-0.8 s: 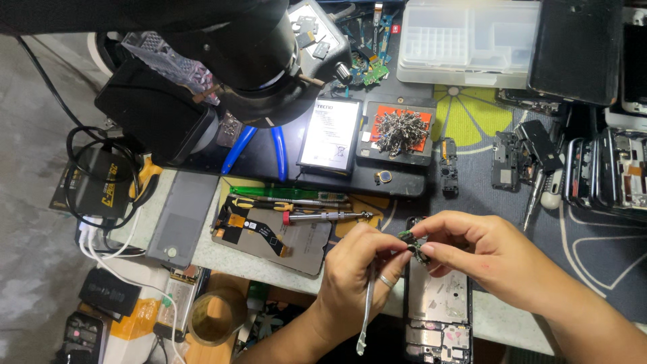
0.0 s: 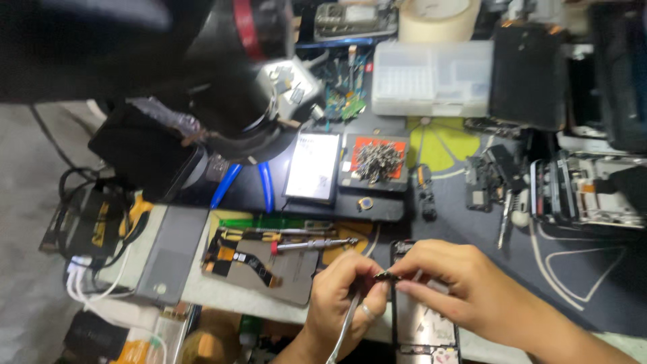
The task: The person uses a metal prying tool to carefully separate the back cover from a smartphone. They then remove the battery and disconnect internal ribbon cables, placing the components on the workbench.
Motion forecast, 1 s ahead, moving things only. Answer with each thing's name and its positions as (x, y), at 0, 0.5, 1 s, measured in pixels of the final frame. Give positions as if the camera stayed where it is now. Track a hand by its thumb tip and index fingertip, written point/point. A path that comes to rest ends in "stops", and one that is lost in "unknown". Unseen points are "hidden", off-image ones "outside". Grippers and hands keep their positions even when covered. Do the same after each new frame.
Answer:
metal prying tool: (347, 322) (335, 313) (344, 307)
small dark circuit board: (386, 276) (400, 250) (393, 276)
left hand: (387, 281)/(376, 277) (380, 265)/(379, 243) (384, 279)/(380, 270)
right hand: (405, 288)/(397, 275) (417, 266)/(409, 252) (411, 286)/(408, 278)

